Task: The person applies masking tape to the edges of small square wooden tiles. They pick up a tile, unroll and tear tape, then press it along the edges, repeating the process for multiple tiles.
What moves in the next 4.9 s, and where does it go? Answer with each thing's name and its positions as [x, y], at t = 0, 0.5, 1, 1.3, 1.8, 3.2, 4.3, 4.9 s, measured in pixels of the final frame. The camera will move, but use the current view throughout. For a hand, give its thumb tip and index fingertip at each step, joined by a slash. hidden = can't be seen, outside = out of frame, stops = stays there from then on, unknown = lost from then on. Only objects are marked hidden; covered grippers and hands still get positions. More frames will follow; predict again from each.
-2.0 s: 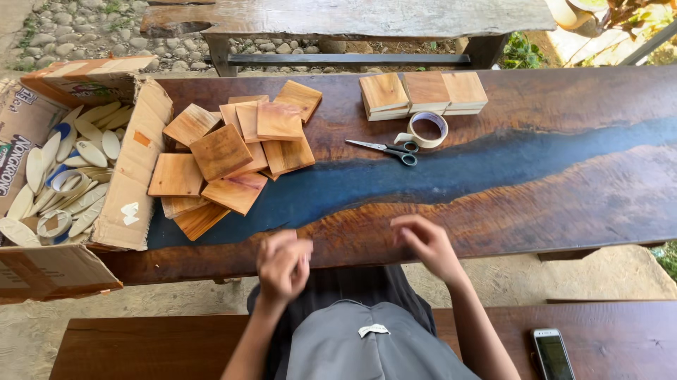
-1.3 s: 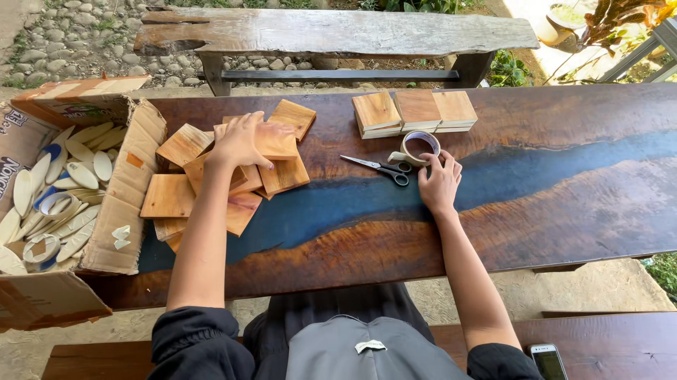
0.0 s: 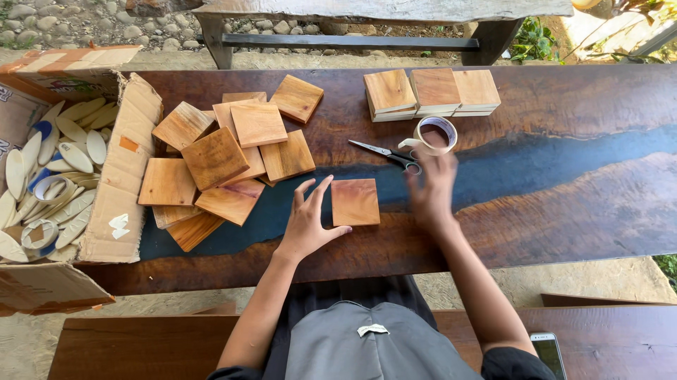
reddish square wooden tile: [355, 202] [353, 200] [351, 204] [353, 204] [353, 204] [364, 171] [368, 206] [365, 206]
roll of masking tape: [435, 135] [435, 135] [435, 135] [435, 135] [435, 135] [410, 187] [413, 248] [412, 254]
left hand: [348, 231]/[333, 178] [343, 229]/[322, 172] [341, 232]/[323, 175] [350, 240]/[335, 180] [339, 239]/[319, 205] [358, 176]/[355, 169] [368, 243]/[372, 233] [360, 250]/[357, 245]
right hand: [416, 165]/[424, 142] [323, 249]/[330, 195] [337, 234]/[332, 198] [389, 205]/[392, 183] [399, 200]/[395, 186] [419, 170]/[414, 169] [376, 238]/[384, 241] [373, 245]/[383, 248]

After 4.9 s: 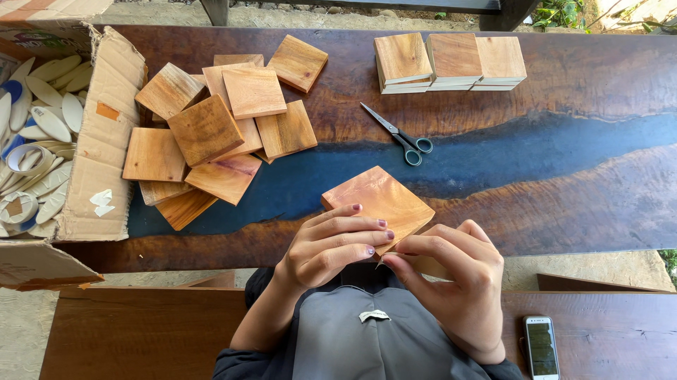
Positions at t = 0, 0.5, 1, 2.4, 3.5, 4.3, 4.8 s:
roll of masking tape: [431, 265] [430, 266] [431, 265] [428, 249] [424, 245] [428, 251] [422, 249]
left hand: [369, 256]/[367, 251] [372, 258]/[368, 254] [374, 262]/[368, 255] [369, 248]/[370, 243] [376, 230]/[385, 235] [377, 246]/[387, 247] [369, 242]/[382, 241]
right hand: [386, 251]/[396, 256] [386, 246]/[396, 256] [389, 249]/[395, 259] [384, 235]/[395, 244] [387, 236]/[391, 238] [386, 243]/[395, 248] [385, 239]/[391, 243]

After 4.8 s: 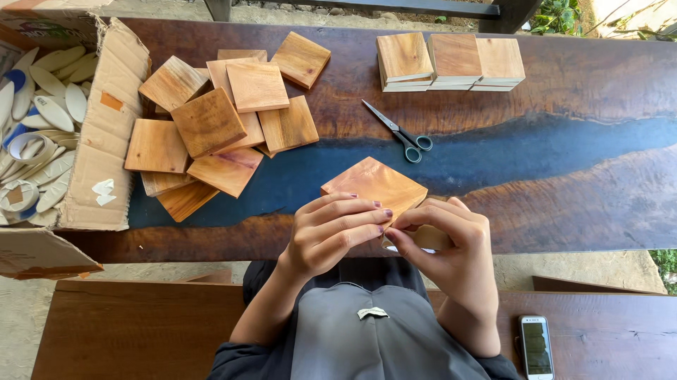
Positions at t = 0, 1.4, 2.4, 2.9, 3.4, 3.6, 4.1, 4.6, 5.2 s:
reddish square wooden tile: [374, 190] [368, 165] [372, 56] [339, 70] [368, 144] [366, 139] [355, 148] [364, 132] [364, 132]
roll of masking tape: [423, 237] [411, 203] [402, 115] [381, 126] [370, 156] [389, 152] [416, 118] [408, 124] [443, 115]
left hand: [372, 229]/[384, 229] [378, 195]/[387, 206] [371, 103]/[373, 111] [337, 109]/[343, 119] [344, 137]/[347, 143] [345, 137]/[347, 135] [353, 175]/[356, 168] [369, 112]/[362, 107] [396, 149]/[391, 151]
right hand: [387, 227]/[393, 232] [380, 189]/[391, 188] [376, 102]/[383, 70] [360, 112]/[383, 77] [379, 163]/[389, 141] [396, 164]/[402, 148] [402, 144]/[418, 138] [401, 156]/[403, 143] [427, 123]/[436, 118]

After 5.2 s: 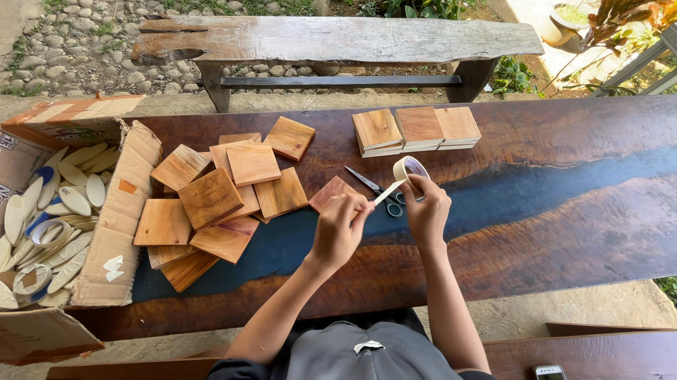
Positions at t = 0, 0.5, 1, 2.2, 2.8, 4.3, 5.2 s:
reddish square wooden tile: [334, 198] [334, 198] [334, 198] [334, 198] [334, 198] [334, 198] [333, 174]
roll of masking tape: [411, 175] [407, 186] [409, 172] [472, 180] [446, 186] [456, 181] [456, 181]
black-handled scissors: [379, 191] [379, 191] [369, 193] [366, 185] stops
left hand: [373, 208]/[369, 211] [361, 190]/[359, 185] [355, 201]/[351, 218] [334, 222]/[324, 239] [316, 206]/[310, 220] [341, 218]/[337, 210] [332, 184]/[325, 172]
right hand: [400, 183]/[407, 178] [403, 188]/[410, 168] [419, 169]/[428, 183] [460, 195]/[463, 198] [467, 190]/[460, 185] [348, 216]/[347, 208] [390, 180]/[386, 183]

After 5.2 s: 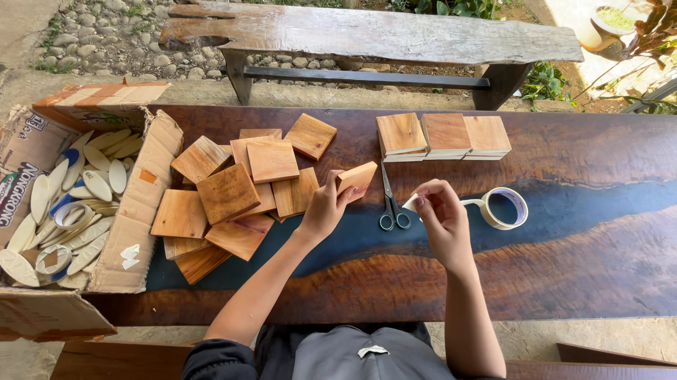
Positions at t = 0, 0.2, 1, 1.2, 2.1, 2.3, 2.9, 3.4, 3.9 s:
reddish square wooden tile: [357, 180] [371, 166] [396, 158] [389, 148] [386, 144] stops
left hand: [354, 189]/[347, 176] [364, 169]/[361, 163] [389, 183]/[401, 176] [381, 171]/[391, 167] [382, 164]/[395, 170] stops
right hand: [419, 195]/[414, 197] [414, 176]/[410, 175] [412, 191]/[422, 191] [402, 185]/[414, 183] [391, 179]/[402, 178] [393, 177]/[404, 178] [393, 178]/[406, 178] [393, 179]/[405, 179] [392, 183]/[399, 184]

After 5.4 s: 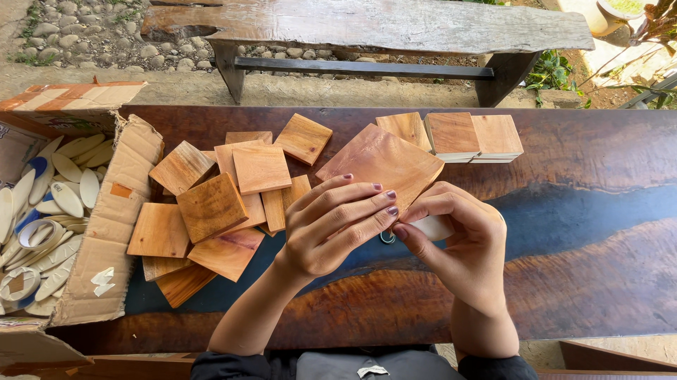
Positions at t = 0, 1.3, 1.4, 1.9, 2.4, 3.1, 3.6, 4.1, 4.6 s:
reddish square wooden tile: [380, 171] [372, 166] [372, 166] [373, 170] [378, 177] [354, 177] [331, 164] [330, 160] [361, 205]
left hand: [382, 214]/[405, 214] [384, 215]/[401, 221] [383, 213]/[400, 223] [384, 215]/[400, 222] [385, 220]/[397, 230] [354, 194]/[361, 205] [323, 177]/[334, 181] [323, 176]/[328, 176] [348, 211]/[351, 210]
right hand: [389, 222]/[402, 221] [387, 229]/[400, 229] [387, 227]/[400, 228] [390, 228]/[403, 228] [396, 229]/[425, 192] [403, 208]/[417, 165] [342, 264]/[356, 247] [372, 233]/[365, 227] [377, 260]/[387, 233]

